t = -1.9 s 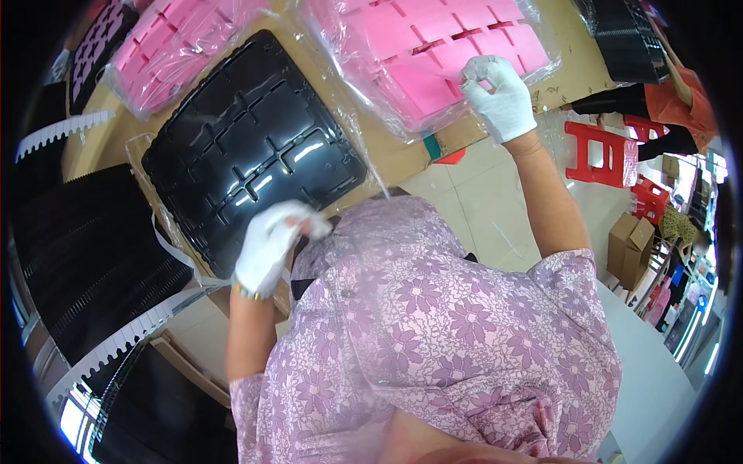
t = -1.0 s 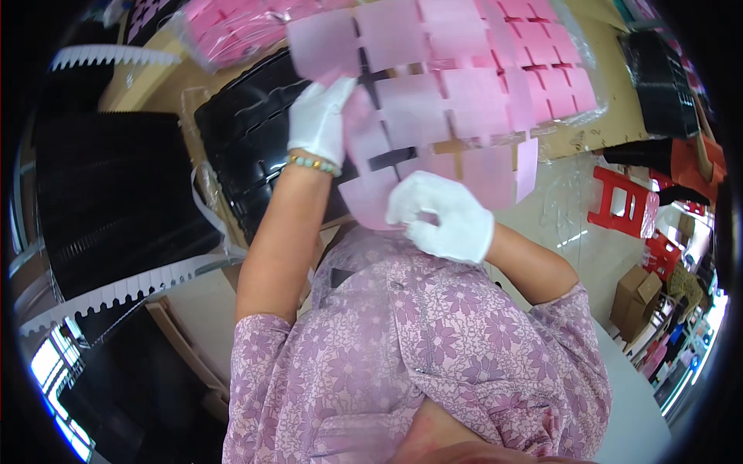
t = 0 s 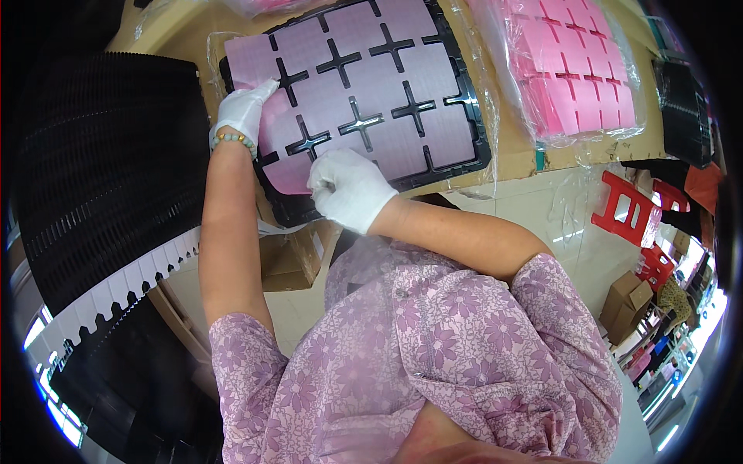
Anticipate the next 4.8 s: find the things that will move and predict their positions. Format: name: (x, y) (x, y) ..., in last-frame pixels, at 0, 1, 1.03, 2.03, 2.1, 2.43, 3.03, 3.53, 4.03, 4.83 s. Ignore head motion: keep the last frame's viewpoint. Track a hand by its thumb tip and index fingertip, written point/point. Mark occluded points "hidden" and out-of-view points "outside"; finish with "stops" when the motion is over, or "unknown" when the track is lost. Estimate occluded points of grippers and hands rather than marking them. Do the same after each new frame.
pink slotted foam sheet: (354, 93) (358, 100) (358, 100) (358, 100) (358, 100) (358, 100) (358, 100) (358, 100) (358, 100) (334, 90)
left hand: (270, 82)/(263, 89) (240, 129)/(229, 116) (246, 131)/(235, 117) (323, 69)/(266, 42) (323, 66)/(265, 40) (303, 98)/(261, 72) (312, 235)/(300, 204) (326, 219)/(311, 187) (351, 219)/(332, 189) (402, 172)/(402, 167)
right hand: (322, 189)/(320, 188) (417, 158)/(410, 155) (425, 152)/(418, 148) (359, 44)/outside (363, 38)/outside (505, 46)/(483, 34) (469, 187)/(456, 154) (459, 171)/(445, 140) (500, 135)/(504, 116) (509, 103)/(492, 103)

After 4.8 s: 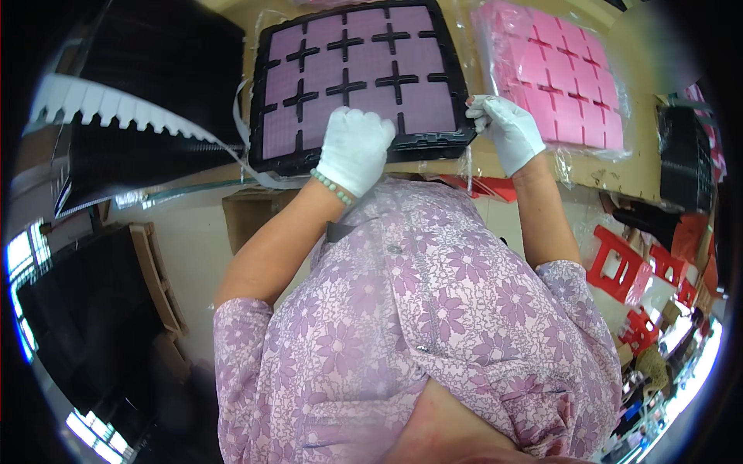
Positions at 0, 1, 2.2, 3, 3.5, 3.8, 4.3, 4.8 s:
black plastic tray: (348, 79) (145, 352) (92, 89) (50, 157) (50, 157) (50, 157) hidden hidden
long strip of white adhesive tabs: (128, 110) (128, 110) (128, 110) (128, 110) (237, 74) (242, 61) (236, 75) (231, 94)
small white adhesive tab: hidden hidden hidden hidden hidden hidden (232, 99) (304, 43)
left hand: (382, 142)/(383, 136) (145, 393)/(136, 382) (54, 177)/(51, 173) (76, 187)/(38, 194) (191, 152)/(232, 131) (212, 87)/(224, 80) (212, 84)/(217, 83) (209, 88)/(212, 88)
right hand: (488, 99)/(474, 99) (474, 45)/(464, 45) (413, 45)/(400, 44) (169, 94)/(182, 47) (181, 123)/(178, 129) (246, 80)/(245, 78) (256, 102)/(254, 96) (303, 35)/(311, 32)

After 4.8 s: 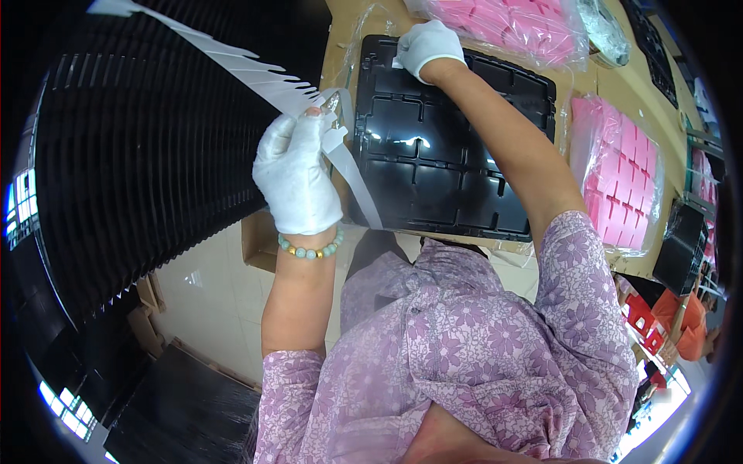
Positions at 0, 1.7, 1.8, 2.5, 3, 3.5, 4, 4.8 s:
long strip of white adhesive tabs: (267, 81) (256, 96) (258, 95) (269, 100) (275, 76) (180, 59) (244, 76) (229, 88)
small white adhesive tab: hidden hidden hidden hidden hidden (407, 135) (528, 93) (543, 110)
left hand: (313, 110)/(314, 109) (292, 168)/(296, 160) (295, 164)/(299, 159) (308, 140)/(311, 139) (319, 126)/(322, 122) (375, 106)/(375, 76) (351, 103)/(356, 86) (360, 129)/(365, 112)
right hand: (399, 53)/(407, 51) (340, 170)/(338, 170) (337, 180)/(337, 179) (398, 52)/(403, 49) (396, 51)/(403, 45) (394, 129)/(385, 122) (524, 101)/(532, 97) (509, 80)/(509, 81)

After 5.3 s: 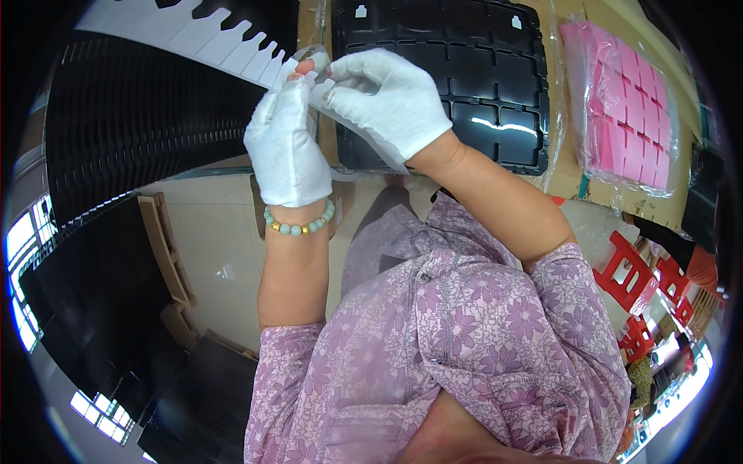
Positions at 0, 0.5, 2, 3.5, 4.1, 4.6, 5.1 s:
long strip of white adhesive tabs: (209, 44) (182, 164) (213, 87) (188, 120) stops
small white adhesive tab: (322, 92) (378, 142) hidden (375, 139) stops
small white adhesive tab: hidden hidden (315, 143) (519, 141) stops
left hand: (298, 76)/(308, 60) (245, 162)/(264, 135) (284, 102)/(322, 68) (474, 168)/(480, 154) (473, 171)/(486, 153) (473, 174)/(484, 156) (470, 175)/(479, 159)
right hand: (322, 98)/(329, 80) (379, 132)/(383, 131) (340, 159)/(341, 156) (533, 151)/(526, 141) (527, 164)/(525, 153) (525, 149)/(528, 148) (524, 140)/(530, 145)

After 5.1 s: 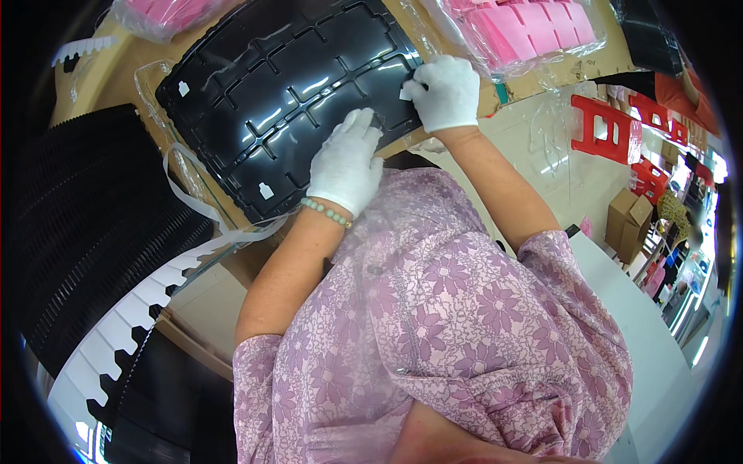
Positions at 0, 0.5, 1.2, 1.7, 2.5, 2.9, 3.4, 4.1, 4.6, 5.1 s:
small white adhesive tab: (183, 88) (183, 88) (183, 88) (183, 88) (178, 86) (193, 76) hidden hidden hidden hidden
small white adhesive tab: (266, 190) (266, 190) (266, 190) (266, 190) (266, 190) (266, 190) (266, 190) (266, 190) (307, 131) (310, 136)
left hand: (374, 156)/(375, 133) (378, 150)/(378, 120) (302, 99)/(312, 94) (309, 90)/(319, 83) (208, 159)/(221, 160) (212, 178)/(230, 184) (234, 161)/(244, 158) (283, 175)/(294, 186) (318, 165)/(328, 170) (323, 165)/(332, 165)
right hand: (409, 84)/(419, 84) (406, 102)/(411, 104) outside/(342, 3) outside (207, 76)/(203, 77) (214, 61)/(204, 65) (228, 80)/(230, 77) (331, 132)/(328, 136) (326, 111)/(332, 109) (336, 117)/(341, 114)

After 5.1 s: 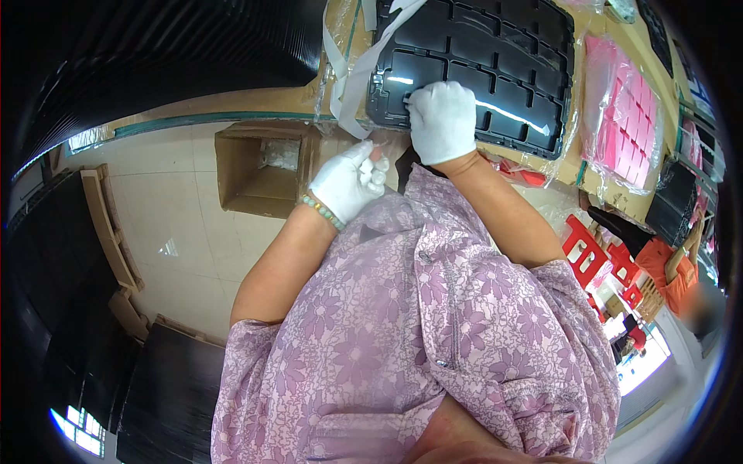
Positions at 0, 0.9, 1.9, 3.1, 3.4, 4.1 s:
left hand: (361, 142)/(370, 149) (221, 186)/(247, 175) (242, 222)/(256, 237) (186, 254)/(212, 251) (199, 244)/(230, 203) (220, 252)/(237, 232)
right hand: (414, 107)/(418, 108) (339, 177)/(333, 164) (248, 228)/(247, 233) (293, 197)/(283, 196) (258, 203)/(233, 182) (301, 220)/(286, 215)

